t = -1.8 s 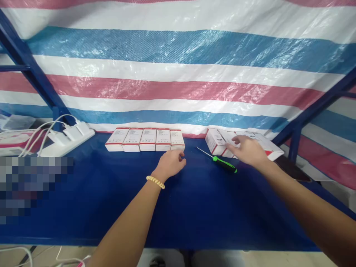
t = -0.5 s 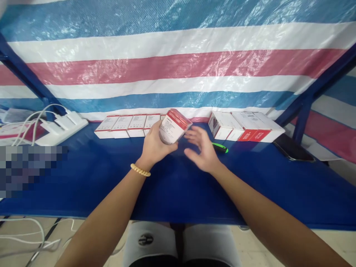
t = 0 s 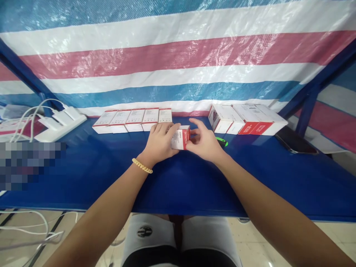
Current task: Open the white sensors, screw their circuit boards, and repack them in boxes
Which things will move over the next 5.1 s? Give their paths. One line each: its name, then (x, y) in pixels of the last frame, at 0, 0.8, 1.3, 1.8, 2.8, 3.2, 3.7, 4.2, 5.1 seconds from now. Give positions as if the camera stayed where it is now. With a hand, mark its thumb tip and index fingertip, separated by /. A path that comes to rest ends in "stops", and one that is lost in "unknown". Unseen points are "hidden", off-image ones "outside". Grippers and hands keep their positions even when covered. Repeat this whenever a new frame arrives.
small red and white detector box: (178, 139) (174, 132) (171, 130) (171, 130) (171, 135) (171, 140) (169, 129) (171, 130) (171, 137)
small beige mounting bracket: hidden hidden hidden (175, 129) (180, 133) (192, 125) (209, 115) (193, 143) hidden
left hand: (176, 146)/(178, 125) (179, 143)/(180, 122) (174, 138)/(174, 121) (177, 142)/(169, 113) (175, 144)/(177, 124) (176, 146)/(183, 129) (173, 137)/(170, 115) (172, 139)/(173, 116) (175, 144)/(187, 127)
right hand: (186, 143)/(186, 121) (191, 139)/(180, 125) (183, 136)/(182, 131) (181, 141)/(180, 122) (185, 140)/(184, 133) (182, 141)/(182, 140) (209, 116)/(211, 119) (195, 145)/(196, 147) (185, 142)/(184, 149)

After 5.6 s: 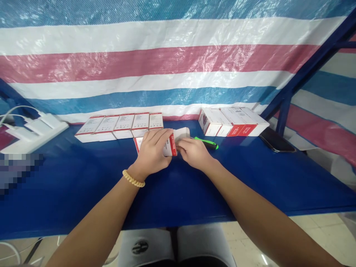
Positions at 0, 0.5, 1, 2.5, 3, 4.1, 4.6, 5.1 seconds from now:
small red and white detector box: (162, 145) (162, 144) (159, 143) (128, 126) (126, 133) stops
white motion sensor: hidden hidden hidden (180, 133) (175, 138) (171, 135) (177, 139) (165, 131)
clear plastic bag: hidden hidden hidden (183, 131) (176, 137) (173, 133) (179, 136) (163, 126)
left hand: (167, 151)/(175, 131) (167, 150)/(172, 130) (165, 149)/(168, 129) (147, 127)/(116, 114) (179, 153)/(163, 127) (171, 147)/(162, 132) (175, 139)/(170, 132) (163, 130)/(164, 129)
right hand: (179, 146)/(178, 151) (184, 146)/(179, 146) (178, 144)/(177, 145) (194, 122)/(197, 128) (187, 128)/(188, 135) (189, 126)/(191, 130) (177, 138)/(179, 141) (169, 149)/(172, 144)

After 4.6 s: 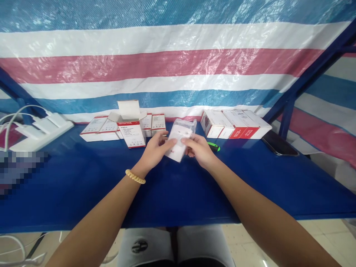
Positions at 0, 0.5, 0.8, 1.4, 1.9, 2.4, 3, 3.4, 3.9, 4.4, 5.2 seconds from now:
white motion sensor: (179, 140) (167, 132) (166, 134) (172, 142) (195, 126) (176, 141) (168, 139) (155, 127) (159, 132) (173, 133) (174, 140)
clear plastic bag: (181, 137) (166, 127) (161, 129) (144, 117) (165, 135) (163, 151) stops
left hand: (177, 140)/(172, 133) (165, 131)/(166, 130) (170, 135)/(166, 127) (155, 125)/(150, 126) (163, 140)/(157, 125) (186, 153)/(175, 127) (166, 147)/(167, 128) (155, 138)/(156, 121) (162, 140)/(156, 124) (178, 141)/(164, 125) (177, 154)/(169, 140)
right hand: (179, 139)/(181, 142) (171, 150)/(173, 145) (174, 142)/(175, 142) (181, 143)/(176, 140) (203, 132)/(194, 129) (169, 160)/(171, 140) (188, 132)/(192, 137) (240, 110)/(240, 119) (221, 113)/(224, 122) (173, 142)/(185, 129) (175, 141)/(183, 128)

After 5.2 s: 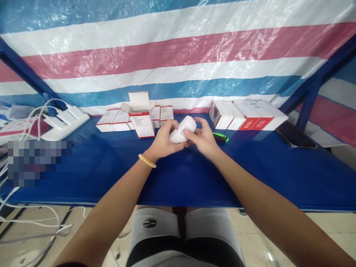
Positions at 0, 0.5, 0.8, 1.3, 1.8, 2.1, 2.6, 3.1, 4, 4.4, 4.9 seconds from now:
white motion sensor: (182, 130) (181, 131) (181, 130) (184, 128) (191, 143) (172, 127) (164, 124) (171, 138) (169, 136) stops
green and black screwdriver: (218, 136) (218, 136) (218, 136) (218, 136) (218, 136) (218, 136) (209, 128) (214, 119) (216, 124) stops
left hand: (185, 143)/(177, 129) (184, 144)/(175, 129) (184, 138)/(178, 124) (186, 138)/(179, 118) (189, 147)/(193, 131) (175, 132)/(166, 119) (168, 128)/(166, 117) (177, 143)/(176, 131) (174, 140)/(174, 132) stops
right hand: (183, 130)/(191, 118) (187, 134)/(191, 128) (186, 130)/(192, 126) (184, 129)/(189, 118) (185, 138)/(181, 132) (208, 118)/(210, 117) (212, 135)/(214, 134) (217, 119)/(222, 120) (220, 125)/(224, 124) stops

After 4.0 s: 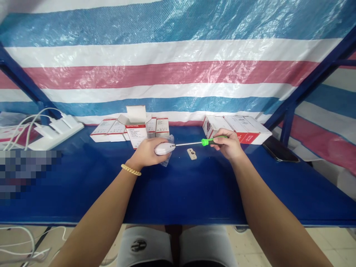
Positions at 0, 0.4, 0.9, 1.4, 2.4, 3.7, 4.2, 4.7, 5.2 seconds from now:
right hand: (212, 139)/(216, 138) (211, 139)/(217, 139) (211, 138)/(217, 138) (209, 140)/(215, 138) (212, 128)/(214, 130) (209, 128)/(213, 136) (217, 122)/(211, 132) (212, 129)/(211, 131) (211, 132)/(212, 130)

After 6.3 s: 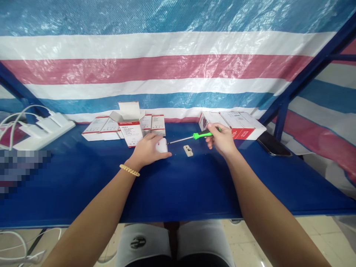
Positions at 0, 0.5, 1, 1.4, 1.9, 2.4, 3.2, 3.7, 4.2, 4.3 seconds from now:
white motion sensor: (161, 145) (161, 146) (159, 144) (160, 145) (160, 145) (160, 145) (161, 146) (161, 145) (170, 150) (170, 149)
green and black screwdriver: (198, 136) (198, 136) (197, 136) (197, 138) (197, 137) (196, 135) (197, 136) (199, 135) (215, 142) (196, 148)
left hand: (170, 153)/(165, 138) (169, 154)/(164, 139) (168, 151)/(162, 137) (168, 152)/(163, 138) (168, 153)/(163, 138) (168, 154)/(163, 138) (168, 153)/(163, 138) (169, 154)/(164, 138) (177, 159)/(174, 141) (178, 159)/(174, 141)
right hand: (207, 122)/(207, 128) (207, 130)/(207, 125) (205, 138)/(209, 126) (202, 130)/(205, 132) (208, 122)/(205, 128) (205, 137)/(209, 126) (206, 136)/(210, 125) (206, 136)/(212, 123) (202, 137)/(201, 140) (188, 146)/(184, 148)

